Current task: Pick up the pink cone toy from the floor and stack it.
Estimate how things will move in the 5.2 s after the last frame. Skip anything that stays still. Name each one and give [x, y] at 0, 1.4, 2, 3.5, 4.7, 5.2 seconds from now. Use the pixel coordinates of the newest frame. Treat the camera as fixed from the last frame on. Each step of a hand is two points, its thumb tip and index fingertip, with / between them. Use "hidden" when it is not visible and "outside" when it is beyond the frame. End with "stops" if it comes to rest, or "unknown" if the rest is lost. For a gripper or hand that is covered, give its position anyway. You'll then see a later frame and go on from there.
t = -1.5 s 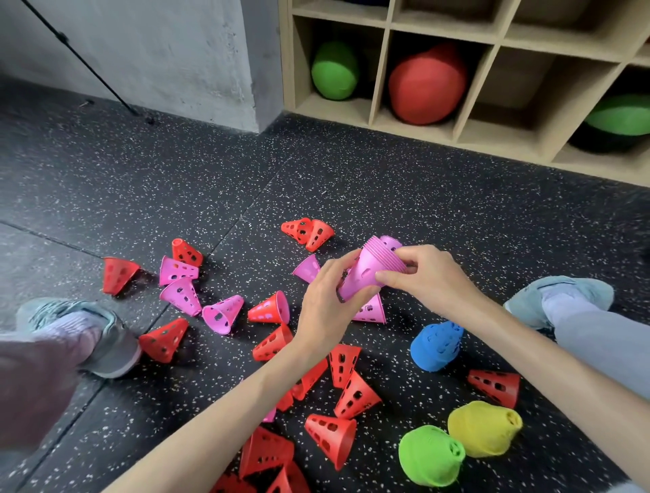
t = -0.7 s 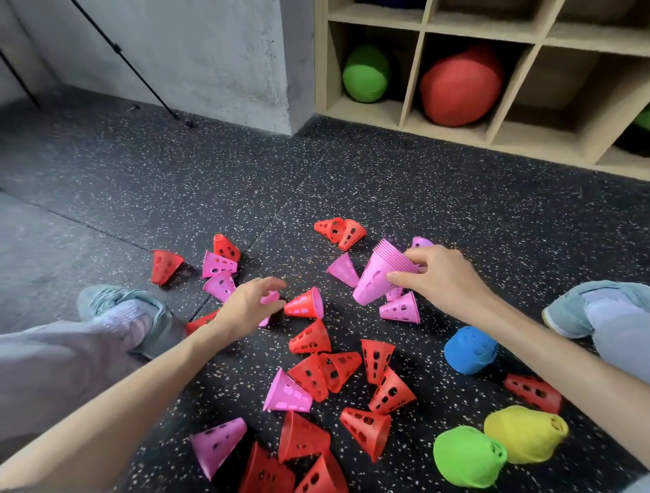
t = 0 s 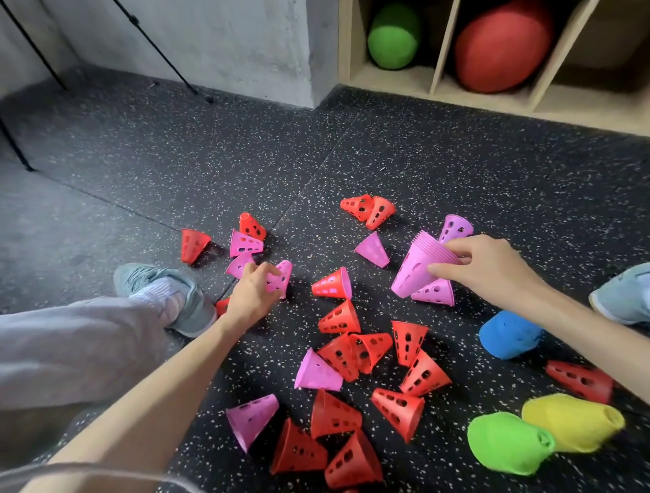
stack of pink cones: [420, 264] [443, 232] [427, 252] [397, 293] [466, 216] [505, 209]
pink perforated cone: [279, 278] [402, 241] hidden hidden hidden hidden
pink perforated cone: [435, 293] [435, 293] [435, 293] [426, 268] hidden hidden
left hand: [274, 296]/[273, 279] [415, 248]/[389, 228] [449, 271]/[418, 218] [410, 310]/[392, 267] [488, 231]/[443, 185] [454, 269]/[434, 230]
right hand: [426, 266]/[448, 282] [444, 229]/[462, 250] [440, 234]/[452, 266] [455, 265]/[439, 247] [473, 212]/[459, 185] [509, 194]/[495, 172]

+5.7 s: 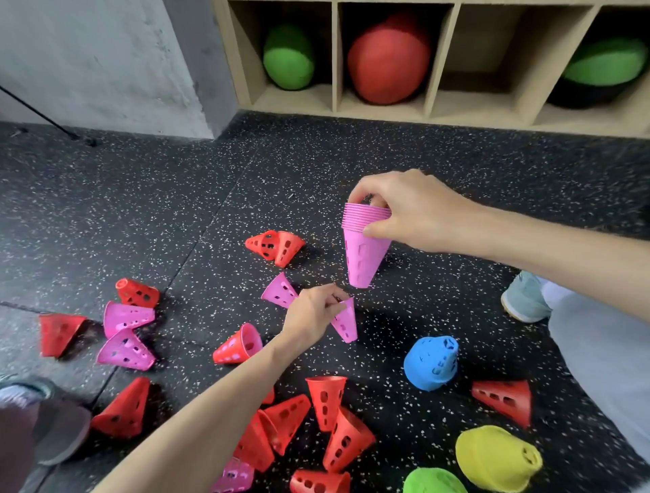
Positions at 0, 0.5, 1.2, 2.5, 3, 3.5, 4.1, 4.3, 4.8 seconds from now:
stack of pink cones: [365, 242] [350, 201] [236, 239] [228, 296] [225, 301] [220, 309] [203, 315] [203, 308] [197, 309]
pink perforated cone: [344, 320] [331, 294] [209, 282] hidden hidden hidden hidden hidden hidden
pink perforated cone: [363, 256] [363, 256] [363, 256] [358, 255] [364, 256] [328, 232] [230, 261] hidden hidden
left hand: [344, 303]/[345, 299] [322, 277]/[322, 277] [216, 240]/[215, 234] [233, 288]/[234, 262] [236, 291]/[230, 273] [236, 307]/[221, 281] [210, 328]/[196, 259] [217, 322]/[201, 243] [197, 308]/[193, 259]
right hand: [366, 227]/[350, 202] [358, 188]/[342, 164] [243, 236]/[235, 195] [364, 246]/[350, 239] [367, 261]/[358, 248] [334, 224]/[329, 211] [228, 266]/[218, 247] [221, 273]/[211, 261] [196, 327]/[175, 264]

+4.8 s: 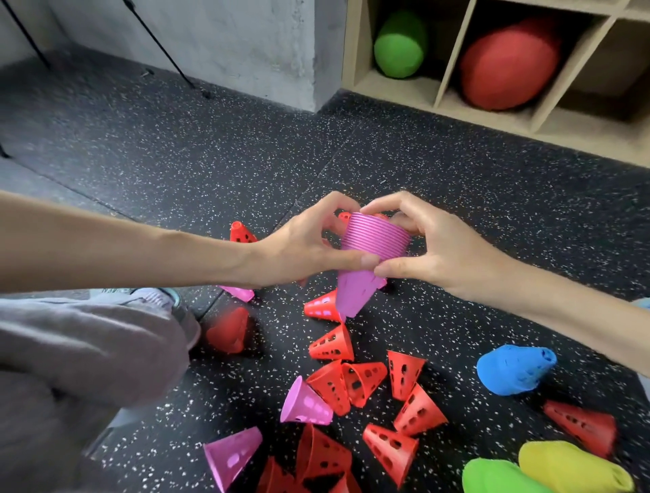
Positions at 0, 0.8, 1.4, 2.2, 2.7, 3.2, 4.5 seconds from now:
stack of pink cones: [368, 258] [363, 273] [362, 262] [460, 170] [438, 198] [412, 203] [290, 255]
pink perforated cone: [240, 293] [240, 293] [233, 286] [353, 314] [386, 252] [390, 236] hidden
left hand: [371, 257]/[360, 217] [233, 264]/[237, 248] [226, 279]/[239, 274] [353, 300]/[364, 289] [379, 228]/[385, 224] [381, 197]/[379, 198] [299, 277]/[298, 224]
right hand: [372, 273]/[363, 217] [365, 275]/[350, 230] [365, 266]/[350, 221] [453, 172]/[462, 111] [437, 199]/[442, 147] [411, 211]/[409, 158] [363, 291]/[344, 276]

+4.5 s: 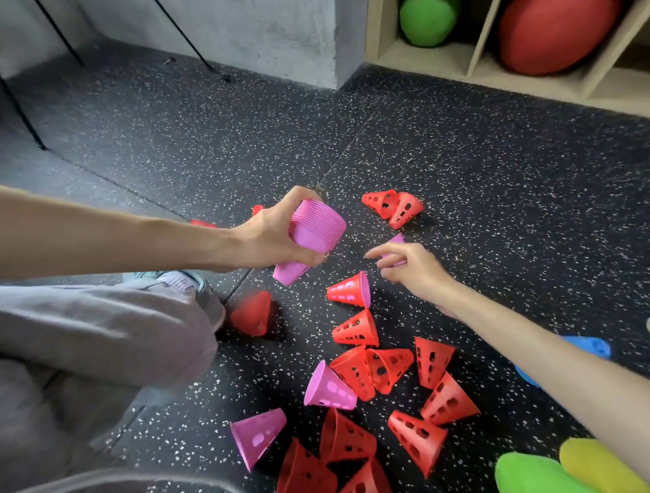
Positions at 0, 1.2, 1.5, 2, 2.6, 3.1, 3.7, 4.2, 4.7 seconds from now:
stack of pink cones: [310, 237] [325, 267] [319, 266] [309, 260] [309, 276] [290, 275] [291, 283] [299, 291] [301, 285]
pink perforated cone: [364, 290] [373, 280] [377, 229] [333, 233] hidden hidden hidden hidden hidden
pink perforated cone: [329, 388] [329, 388] [329, 388] [329, 388] [329, 388] [329, 388] [320, 360] [355, 263] hidden
left hand: [320, 260]/[319, 204] [331, 292]/[343, 239] [324, 292]/[338, 233] [313, 290]/[327, 210] [309, 305]/[321, 244] [288, 306]/[302, 246] [289, 312]/[306, 254] [294, 323]/[311, 261] [299, 316]/[317, 247]
right hand: [388, 275]/[367, 259] [377, 274]/[382, 275] [396, 227]/[396, 226] [346, 243]/[343, 237] [338, 260]/[337, 256] [319, 349]/[311, 341] [333, 341]/[329, 341] [377, 261]/[380, 259] [336, 279]/[334, 275]

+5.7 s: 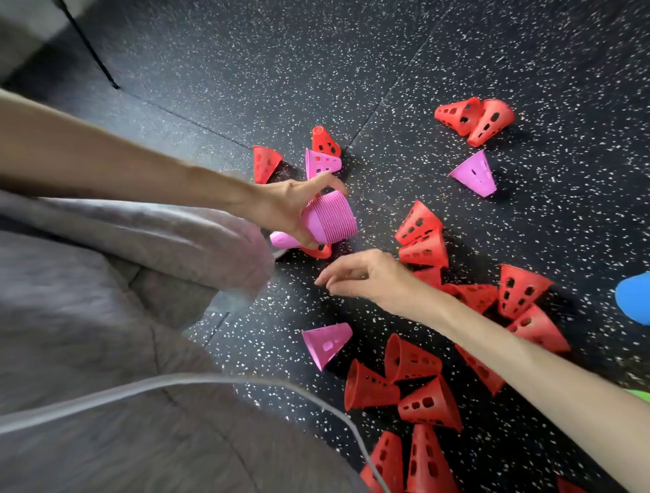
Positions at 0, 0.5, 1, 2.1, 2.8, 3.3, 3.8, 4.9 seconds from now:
stack of pink cones: [321, 221] [318, 227] [325, 230] [330, 224] [353, 214] [370, 207] [371, 208] [355, 192]
pink perforated cone: [326, 343] [323, 345] [346, 332] [395, 204] hidden hidden hidden hidden
pink perforated cone: [474, 173] [474, 173] [474, 173] [474, 173] [474, 173] [476, 171] [466, 187] [395, 173]
left hand: [314, 250]/[342, 194] [308, 255]/[338, 200] [313, 257]/[344, 202] [324, 249]/[347, 190] [346, 241]/[377, 181] [366, 236]/[385, 172] [367, 238]/[388, 175] [347, 227]/[383, 142]
right hand: [329, 288]/[319, 282] [334, 352]/[301, 336] [340, 336]/[342, 311] [413, 195]/[416, 200] [386, 204]/[387, 213] [474, 185]/[460, 157] [473, 183]/[467, 162] [407, 187]/[400, 187]

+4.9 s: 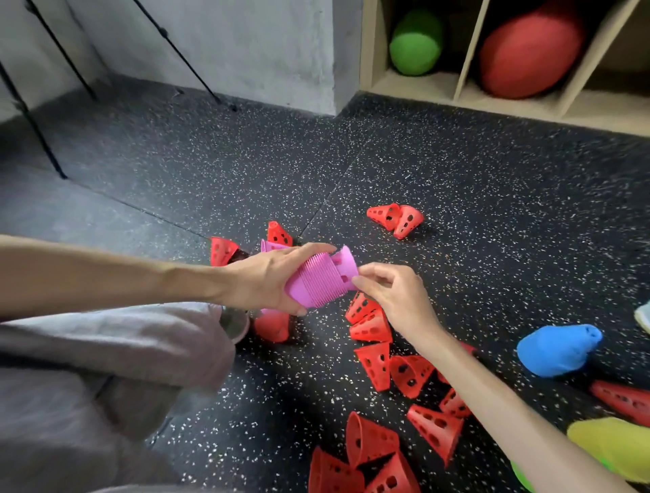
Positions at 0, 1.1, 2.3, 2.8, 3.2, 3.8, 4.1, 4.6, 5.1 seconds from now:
stack of pink cones: [313, 282] [321, 281] [352, 282] [385, 256] [472, 293] [562, 316] [574, 337] [600, 322] [547, 324]
pink perforated cone: [272, 246] [272, 246] [280, 252] [309, 209] [355, 279] [449, 357] [472, 343] [521, 325] hidden
left hand: [307, 311]/[332, 243] [319, 309]/[327, 251] [274, 258]/[272, 248] [305, 193]/[320, 181] [386, 265]/[395, 263] [493, 347]/[499, 350] [522, 335]/[525, 337] [570, 319]/[550, 274] [558, 358]/[563, 286]
right hand: [354, 277]/[349, 277] [322, 293]/[332, 277] [351, 284]/[361, 270] [384, 257]/[401, 238] [471, 293]/[494, 275] [560, 317]/[581, 305] [576, 338]/[593, 331] [589, 325]/[602, 313] [564, 318]/[552, 296]

